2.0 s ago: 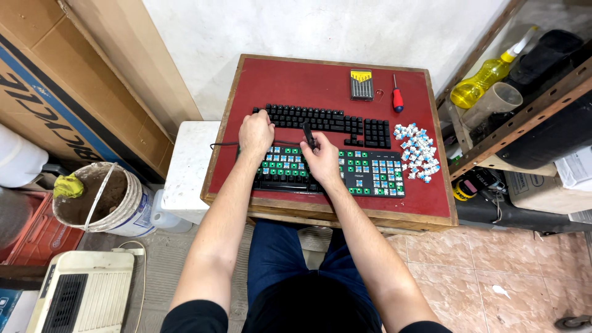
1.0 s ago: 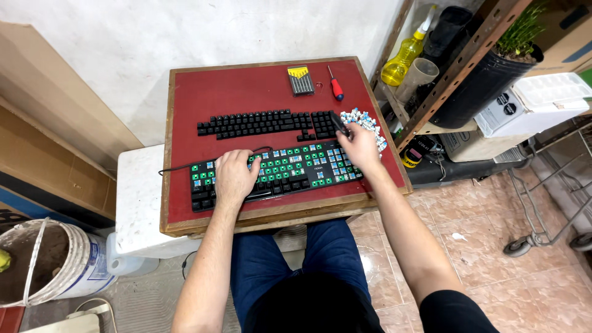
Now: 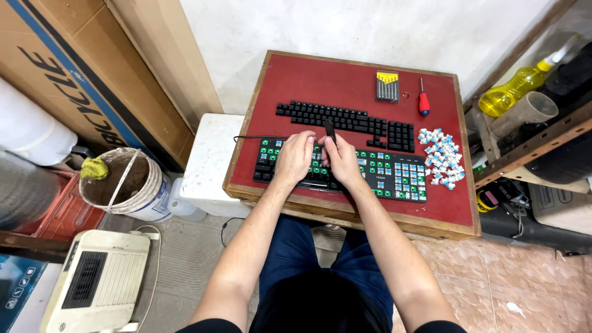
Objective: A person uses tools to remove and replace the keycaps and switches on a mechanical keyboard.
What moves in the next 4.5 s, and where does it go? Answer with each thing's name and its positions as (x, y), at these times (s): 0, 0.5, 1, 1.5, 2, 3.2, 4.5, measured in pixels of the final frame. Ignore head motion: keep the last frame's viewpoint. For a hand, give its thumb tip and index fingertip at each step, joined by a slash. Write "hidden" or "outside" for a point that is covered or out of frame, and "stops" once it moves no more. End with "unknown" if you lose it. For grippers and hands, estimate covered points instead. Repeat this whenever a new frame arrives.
black keycap puller: (329, 130) (299, 123) (265, 135) (262, 127) (320, 132) (341, 138) (338, 128)
small black keycap: hidden hidden hidden hidden hidden (318, 150) (280, 125)
left hand: (312, 137)/(315, 135) (304, 124)/(302, 118) (268, 137)/(269, 128) (265, 129)/(264, 119) (321, 134)/(321, 125) (313, 155)/(315, 146) (280, 128)/(281, 125)
right hand: (328, 138)/(319, 143) (317, 143)/(314, 144) (319, 140)/(314, 145) (318, 140)/(313, 146) (310, 147)/(316, 138) (323, 142)/(324, 142) (325, 139)/(324, 137)

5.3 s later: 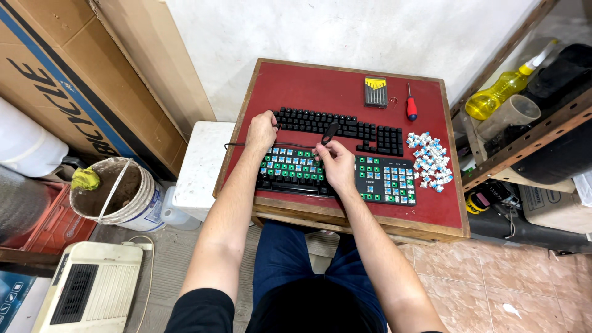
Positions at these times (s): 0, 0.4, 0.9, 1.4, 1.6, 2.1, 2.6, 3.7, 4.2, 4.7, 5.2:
black keycap puller: (330, 132) (330, 132) (329, 131) (329, 131) (328, 132) (312, 132) hidden (243, 145) (293, 139) (338, 133) (344, 136)
left hand: (276, 130)/(274, 127) (282, 132)/(275, 126) (278, 130)/(274, 126) (277, 128)/(274, 125) (278, 129)/(274, 126) (323, 134)/(326, 129) (239, 120)/(252, 122) (248, 137)/(257, 146) (285, 121)/(294, 129) (317, 148)/(312, 134) (307, 154)/(312, 144)
right hand: (318, 145)/(316, 145) (318, 145)/(315, 145) (318, 145)/(316, 145) (318, 145)/(316, 145) (317, 145)/(316, 146) (308, 153)/(309, 156) (318, 143)/(313, 151) (317, 142)/(311, 152) (305, 152)/(309, 141) (315, 147)/(317, 144) (319, 146)/(323, 143)

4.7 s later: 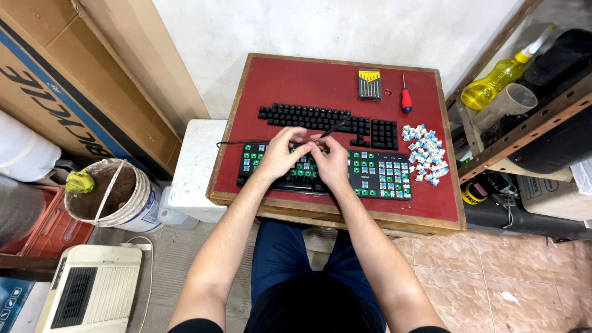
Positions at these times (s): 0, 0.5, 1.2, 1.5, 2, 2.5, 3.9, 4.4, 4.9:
black keycap puller: (333, 129) (339, 131) (334, 145) (334, 145) (333, 145) (334, 145) (382, 164) (380, 161) (386, 167)
small black keycap: hidden (304, 147) (260, 127) (262, 124) (261, 122) (262, 121) stops
left hand: (312, 145)/(306, 131) (302, 152)/(306, 141) (262, 130)/(259, 124) (260, 127)/(256, 120) (259, 126)/(255, 122) (261, 126)/(255, 123) (321, 159)/(320, 149) (352, 179)/(353, 160) (342, 188)/(341, 178)
right hand: (310, 144)/(312, 141) (314, 143)/(318, 140) (313, 145)/(321, 146) (313, 145)/(321, 146) (313, 145)/(320, 146) (312, 146)/(320, 146) (369, 162)/(365, 160) (363, 161)/(362, 177) (372, 167)/(368, 172)

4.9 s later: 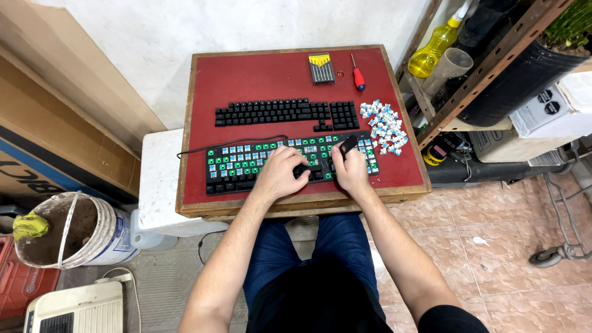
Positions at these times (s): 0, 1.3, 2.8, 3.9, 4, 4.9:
long black shift keycap: hidden (313, 170) (311, 160) (306, 128) (307, 127) (308, 123)
left hand: (309, 174)/(307, 165) (306, 174)/(303, 169) (305, 166)/(303, 161) (302, 132)/(300, 121) (302, 131)/(301, 118) (308, 128)/(308, 119)

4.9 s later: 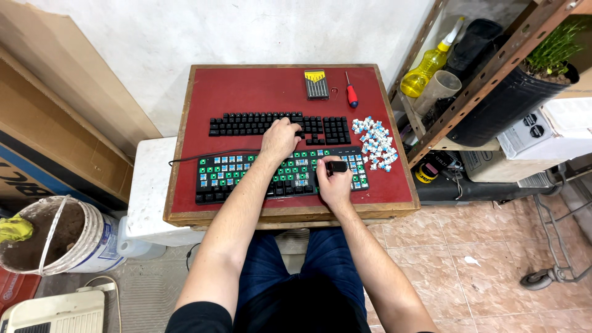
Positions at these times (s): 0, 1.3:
left hand: (299, 140)/(300, 131) (313, 133)/(300, 119)

